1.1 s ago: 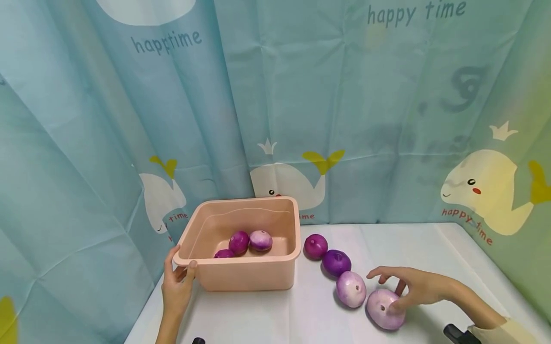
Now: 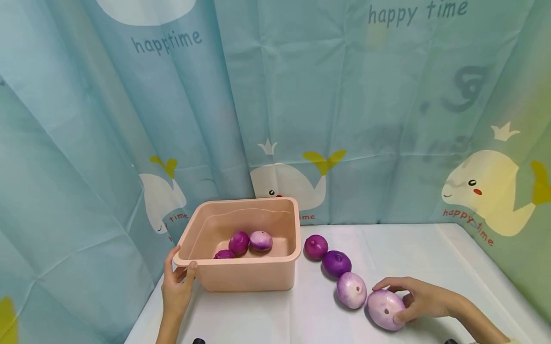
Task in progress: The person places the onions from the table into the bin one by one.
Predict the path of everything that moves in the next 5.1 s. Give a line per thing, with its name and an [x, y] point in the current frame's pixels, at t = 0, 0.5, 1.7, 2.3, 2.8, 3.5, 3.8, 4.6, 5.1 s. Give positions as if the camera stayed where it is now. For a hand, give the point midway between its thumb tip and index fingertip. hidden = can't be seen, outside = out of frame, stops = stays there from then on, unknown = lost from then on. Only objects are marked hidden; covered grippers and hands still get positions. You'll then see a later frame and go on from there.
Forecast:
large purple and white onion: [386, 310] [386, 310] [366, 219] [361, 202] [353, 195] [295, 191] [273, 197] [244, 220] [244, 222]
right hand: [388, 307] [387, 307] [366, 219] [362, 202] [351, 195] [292, 192] [270, 199] [240, 224] [239, 224]

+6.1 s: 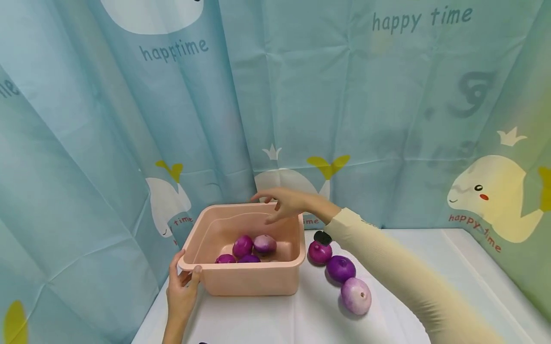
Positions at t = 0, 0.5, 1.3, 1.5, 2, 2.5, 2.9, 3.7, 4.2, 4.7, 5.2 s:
purple and white onion: [356, 296] [356, 296] [356, 296] [356, 296] [356, 296] [355, 295] [354, 295] [357, 278] [351, 224] [346, 197] [346, 196]
right hand: [258, 213] [294, 218] [343, 251] [348, 261] [356, 286] [355, 294] [353, 294] [354, 276] [348, 224] [345, 198] [345, 195]

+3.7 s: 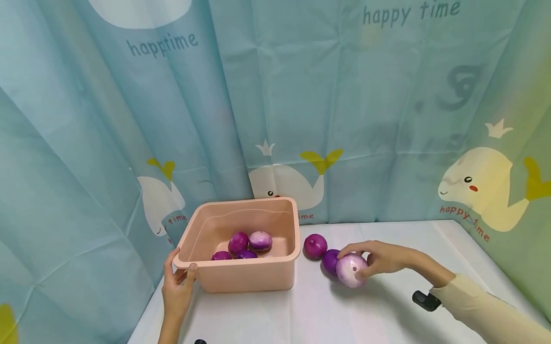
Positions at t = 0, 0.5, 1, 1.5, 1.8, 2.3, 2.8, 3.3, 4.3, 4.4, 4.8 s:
purple and white onion: [351, 270] [345, 218] [339, 192] [340, 190] [338, 191] [316, 190] [273, 198] [251, 212] [227, 249] stops
right hand: [349, 269] [342, 218] [338, 192] [338, 190] [337, 190] [313, 190] [268, 198] [245, 212] [240, 214] [240, 214] [245, 209]

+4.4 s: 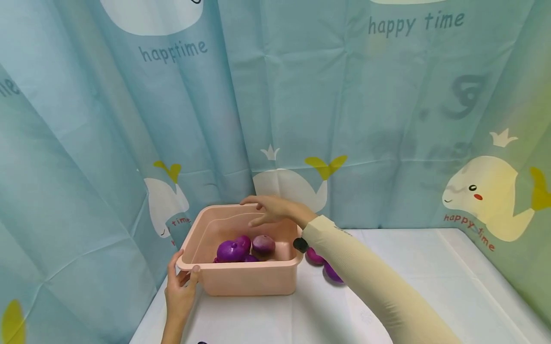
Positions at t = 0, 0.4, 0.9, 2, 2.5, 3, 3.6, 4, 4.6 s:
right hand: [244, 217] [249, 212] [279, 206] [320, 224] [332, 244] [337, 258] [336, 264] stops

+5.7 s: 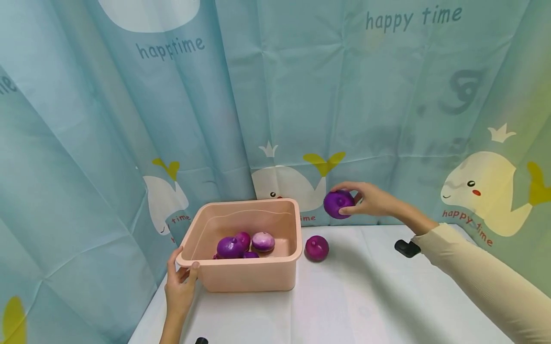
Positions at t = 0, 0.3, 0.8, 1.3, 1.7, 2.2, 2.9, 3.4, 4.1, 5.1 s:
dark purple onion: [339, 204] [335, 191] [327, 190] [283, 191] [251, 199] [248, 206] [260, 240] stops
right hand: [336, 205] [333, 192] [324, 190] [280, 190] [247, 199] [244, 206] [247, 204] [267, 199] [307, 199] [312, 246]

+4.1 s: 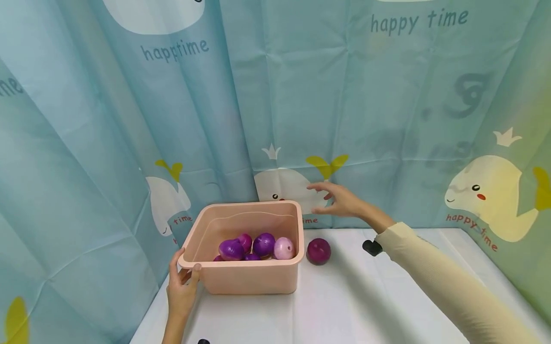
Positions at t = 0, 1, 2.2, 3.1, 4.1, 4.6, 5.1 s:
small magenta onion: [319, 251] [318, 250] [325, 238] [334, 196] [265, 202] [250, 215] [252, 243]
right hand: [310, 201] [314, 248] [323, 239] [335, 197] [262, 204] [244, 219] [247, 212]

